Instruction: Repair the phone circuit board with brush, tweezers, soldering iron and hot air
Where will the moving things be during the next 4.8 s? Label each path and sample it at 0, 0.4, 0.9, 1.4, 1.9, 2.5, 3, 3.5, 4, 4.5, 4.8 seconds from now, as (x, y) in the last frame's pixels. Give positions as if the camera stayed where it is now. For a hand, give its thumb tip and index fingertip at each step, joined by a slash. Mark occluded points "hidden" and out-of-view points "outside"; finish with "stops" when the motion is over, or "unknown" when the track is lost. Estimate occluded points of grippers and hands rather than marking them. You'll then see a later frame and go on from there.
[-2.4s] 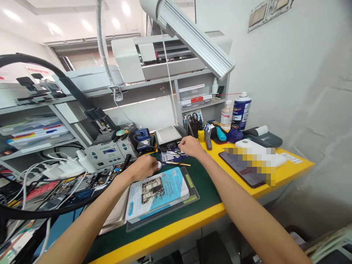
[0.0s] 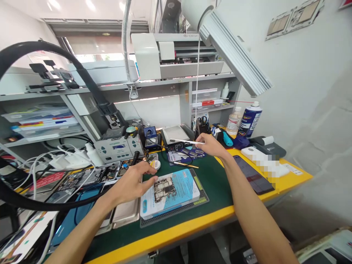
white brush with dark grip: (186, 142) (187, 142) (170, 182) (170, 174) (169, 174) (169, 173) (179, 160) (186, 148) (175, 153) stops
left hand: (158, 176)/(156, 174) (153, 202)/(155, 175) stops
right hand: (197, 145)/(196, 144) (200, 144)/(198, 145) (186, 172)/(185, 173) (185, 167)/(185, 168) (185, 167)/(185, 169) (186, 166)/(187, 168) (193, 158)/(194, 159) (194, 148)/(192, 147) (149, 156)/(150, 155) unknown

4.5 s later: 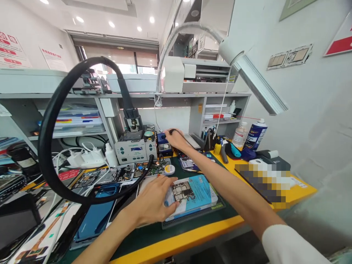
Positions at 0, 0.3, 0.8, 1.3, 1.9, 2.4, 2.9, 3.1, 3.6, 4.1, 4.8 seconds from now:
black corded soldering iron: hidden (192, 137) (196, 161) (192, 163) (195, 164) (195, 164) (195, 164) (195, 165) (195, 165) (195, 167) (197, 165)

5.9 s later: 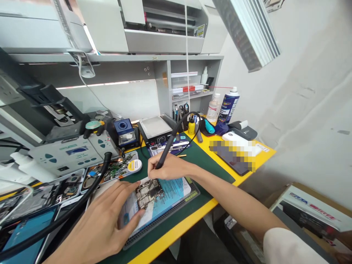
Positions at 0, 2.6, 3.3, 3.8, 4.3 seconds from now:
right hand: (151, 177)/(154, 178) (150, 174)/(154, 174) (153, 170)/(158, 169) stops

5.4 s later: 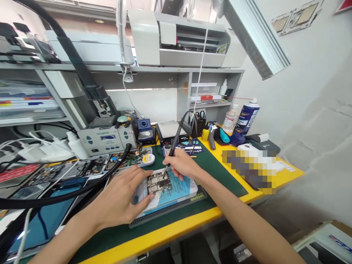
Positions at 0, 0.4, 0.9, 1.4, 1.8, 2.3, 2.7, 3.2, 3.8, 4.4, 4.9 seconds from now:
black corded soldering iron: (174, 146) (174, 146) (172, 148) (172, 147) (173, 147) (172, 146) (172, 147) (172, 147) (172, 146) (171, 150) (167, 153)
right hand: (164, 163)/(168, 164) (163, 162)/(168, 163) (162, 163)/(165, 163) (161, 163)/(166, 163) (161, 164)/(166, 165) (162, 166)/(166, 166) (162, 166)/(166, 167) (162, 167)/(165, 166) (162, 165)/(166, 166) (160, 164)/(165, 164) (156, 171)/(160, 172)

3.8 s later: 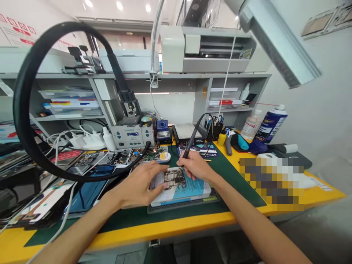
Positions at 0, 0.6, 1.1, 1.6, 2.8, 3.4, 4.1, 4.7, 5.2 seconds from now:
black corded soldering iron: (189, 147) (188, 150) (184, 152) (185, 151) (184, 154) (182, 156) (183, 155) stops
right hand: (178, 163)/(182, 164) (177, 161)/(182, 162) (173, 167)/(177, 168) (174, 167)/(177, 169) (167, 171)/(173, 171) (167, 170)/(173, 171) (168, 171)/(173, 172) (167, 172)/(173, 172) (171, 166)/(176, 169)

